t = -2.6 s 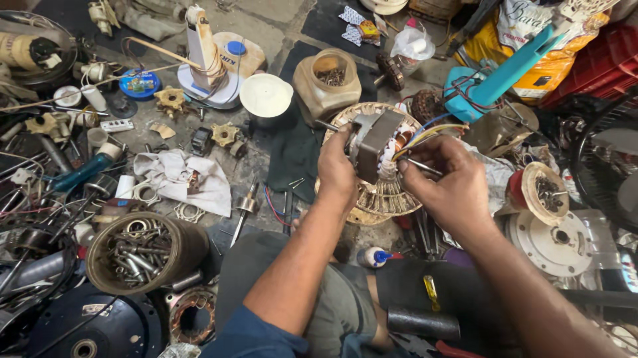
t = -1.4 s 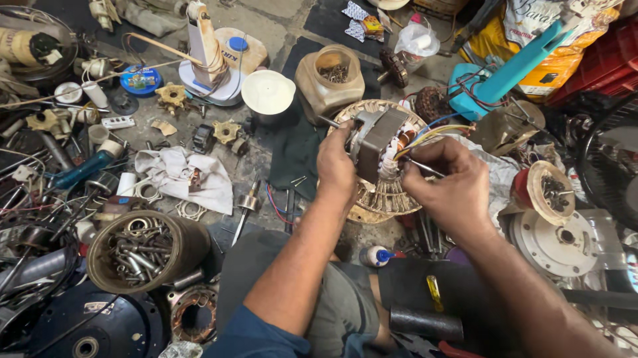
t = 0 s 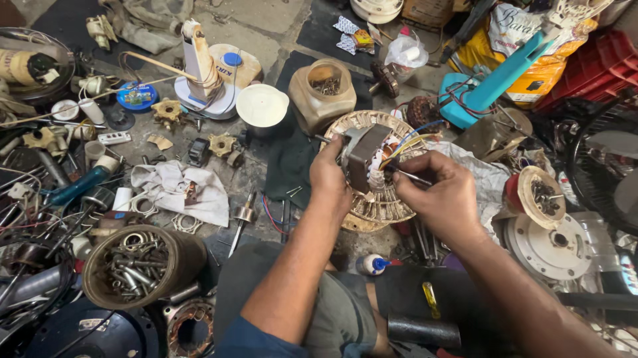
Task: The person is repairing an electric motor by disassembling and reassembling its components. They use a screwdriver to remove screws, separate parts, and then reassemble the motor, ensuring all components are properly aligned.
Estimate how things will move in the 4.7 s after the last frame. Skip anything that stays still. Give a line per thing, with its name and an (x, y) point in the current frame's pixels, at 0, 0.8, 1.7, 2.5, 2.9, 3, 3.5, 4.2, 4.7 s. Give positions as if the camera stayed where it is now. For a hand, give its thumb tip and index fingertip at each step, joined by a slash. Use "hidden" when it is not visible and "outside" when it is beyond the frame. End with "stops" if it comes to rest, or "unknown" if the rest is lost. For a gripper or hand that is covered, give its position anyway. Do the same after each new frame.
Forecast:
electric motor with copper windings, shaft and wires: (367, 157) (377, 161) stops
right hand: (398, 178)/(404, 173) (408, 183)/(414, 177) (412, 186)/(421, 180) (410, 190)/(420, 181) (412, 186)/(424, 182) (412, 187)/(422, 183) (410, 185)/(420, 182) (407, 187)/(417, 180) (414, 191)/(423, 183)

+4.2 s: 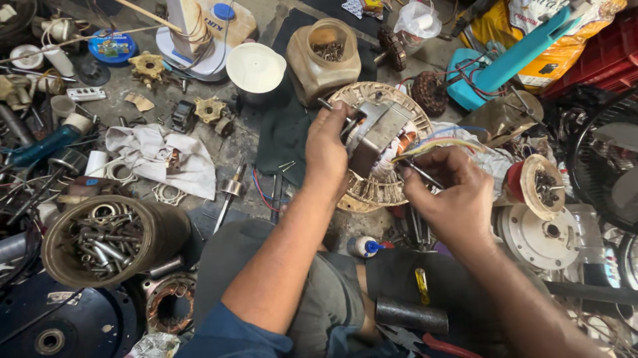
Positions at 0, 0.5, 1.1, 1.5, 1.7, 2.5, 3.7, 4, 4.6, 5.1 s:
electric motor with copper windings, shaft and wires: (380, 138) (379, 137) (307, 104) (335, 120) (353, 130) (349, 128) (346, 128) (350, 133) (363, 139) (421, 145)
grey metal motor end cover: hidden hidden (412, 161) (412, 161) (412, 161) (412, 161) (412, 161) (414, 166) (468, 129) (487, 139)
left hand: (337, 106)/(350, 112) (338, 108)/(351, 114) (269, 90)/(290, 71) (294, 101)/(323, 86) (305, 99)/(341, 89) (311, 98)/(338, 94) (304, 105)/(330, 94) (308, 107)/(333, 96) (333, 112)/(360, 103) (381, 117)/(404, 125)
right hand: (410, 172)/(422, 165) (417, 176)/(428, 169) (422, 243)/(425, 239) (394, 184)/(423, 138) (346, 167)/(387, 102) (387, 139)/(392, 140) (412, 170)/(439, 137) (399, 185)/(432, 148) (494, 148)/(456, 109) (513, 158)/(488, 143)

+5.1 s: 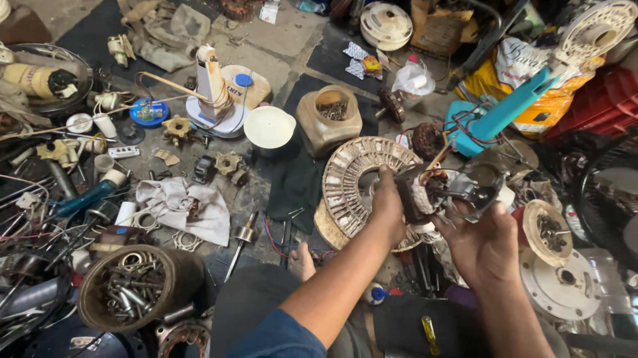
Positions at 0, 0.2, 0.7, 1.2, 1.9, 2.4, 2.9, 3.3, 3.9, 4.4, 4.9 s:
electric motor with copper windings, shaft and wires: (421, 193) (414, 194) (391, 192) (409, 186) (382, 186) (376, 182) stops
grey metal motor end cover: (477, 189) (466, 192) (453, 189) (452, 185) (412, 155) (387, 154) (387, 163) (389, 167) (385, 168) (388, 163) (382, 163)
left hand: (381, 168)/(404, 174) (379, 167)/(405, 173) (367, 169)/(368, 181) (410, 167)/(412, 150) (379, 150)/(385, 142) (364, 156)/(369, 144) (355, 147)/(362, 136) (366, 151)/(370, 142) (352, 160)/(356, 151) (373, 156)/(374, 139) (358, 136)/(359, 137)
right hand: (500, 206)/(478, 192) (487, 201)/(466, 183) (484, 196)/(455, 183) (460, 195)/(448, 180) (397, 183)/(442, 130) (385, 176)/(404, 135) (396, 170)/(407, 151) (394, 180)/(409, 151) (388, 183)/(414, 153) (384, 183)/(406, 147) (371, 185)/(398, 147)

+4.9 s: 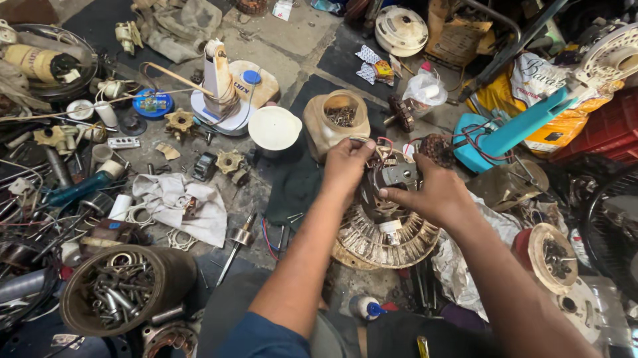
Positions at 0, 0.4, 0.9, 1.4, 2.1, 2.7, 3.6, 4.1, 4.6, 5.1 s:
electric motor with copper windings, shaft and wires: (388, 194) (387, 188) (410, 193) (440, 207) (444, 208) (426, 198) (437, 207) (427, 204) (417, 200) (407, 190)
grey metal motor end cover: (397, 175) (391, 175) (426, 191) (458, 206) (462, 207) (440, 191) (447, 210) (437, 206) (425, 203) (414, 188)
left hand: (374, 144)/(374, 145) (378, 218)/(368, 157) (411, 223)/(401, 168) (437, 235)/(434, 174) (453, 239)/(434, 189) (434, 211)/(417, 175) (392, 187)/(417, 183) (391, 183)/(414, 176) (380, 179)/(406, 169) (369, 171)/(392, 163)
right hand: (383, 197)/(415, 160) (379, 202)/(401, 168) (401, 206)/(431, 175) (487, 227)/(467, 178) (469, 229)/(457, 195) outside (418, 232)/(500, 184) (405, 222)/(467, 187) (394, 220)/(456, 180) (402, 230)/(467, 179)

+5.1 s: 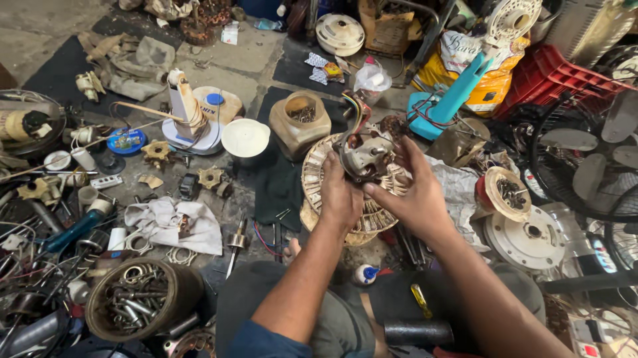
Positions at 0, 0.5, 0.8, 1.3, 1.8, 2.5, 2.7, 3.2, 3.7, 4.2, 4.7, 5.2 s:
electric motor with copper windings, shaft and wires: (365, 159) (371, 162) (371, 163) (373, 163) (373, 162) (379, 168) (374, 168) (379, 176) (376, 180) (352, 162) (347, 173) (343, 162)
grey metal motor end cover: (370, 156) (383, 161) (384, 161) (398, 165) (440, 176) (389, 161) (385, 160) (435, 143) (475, 124) (433, 190) (430, 152) (435, 160)
left hand: (331, 152)/(349, 142) (340, 157)/(349, 149) (344, 158)/(353, 155) (342, 158)/(354, 155) (339, 158)/(351, 150) (349, 161)/(372, 153) (345, 162)/(372, 155) (348, 163)/(371, 160) (357, 154)/(381, 161) (340, 152)/(340, 143) (335, 152)/(337, 149) (336, 147)/(331, 142)
right hand: (367, 190)/(408, 138) (360, 177)/(397, 139) (374, 188)/(394, 132) (382, 193)/(409, 131) (443, 204)/(441, 145) (394, 194)/(413, 135) (381, 195)/(405, 141) (442, 175)/(448, 116) (475, 145)/(466, 106) (442, 205)/(434, 194) (442, 179)/(464, 127) (447, 173)/(431, 160)

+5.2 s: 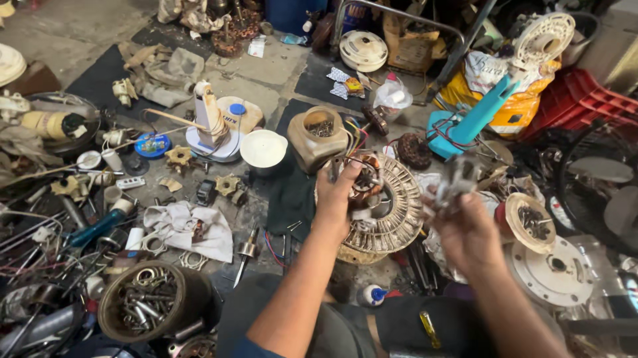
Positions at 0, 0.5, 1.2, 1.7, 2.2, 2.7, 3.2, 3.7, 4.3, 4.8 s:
electric motor with copper windings, shaft and wires: (361, 179) (387, 190) (377, 186) (394, 188) (396, 186) (395, 187) (395, 188) stops
grey metal motor end cover: (455, 183) (456, 220) (462, 230) (468, 216) (443, 154) (419, 142) (408, 155) (403, 178) (407, 169) (403, 180)
left hand: (355, 165)/(350, 159) (411, 198)/(374, 176) (370, 163)/(380, 172) (394, 176)/(374, 171) (401, 155)/(402, 148) (393, 161)/(400, 148) (393, 161)/(401, 154) (383, 171)/(385, 153) (390, 161)/(388, 162) (387, 168)/(386, 163)
right hand: (467, 197)/(451, 182) (466, 233)/(459, 222) (467, 245)/(463, 231) (472, 232)/(478, 208) (446, 176)/(461, 136) (428, 162)/(429, 120) (425, 170)/(419, 130) (421, 187)/(411, 154) (420, 183)/(417, 151) (418, 190)/(413, 159)

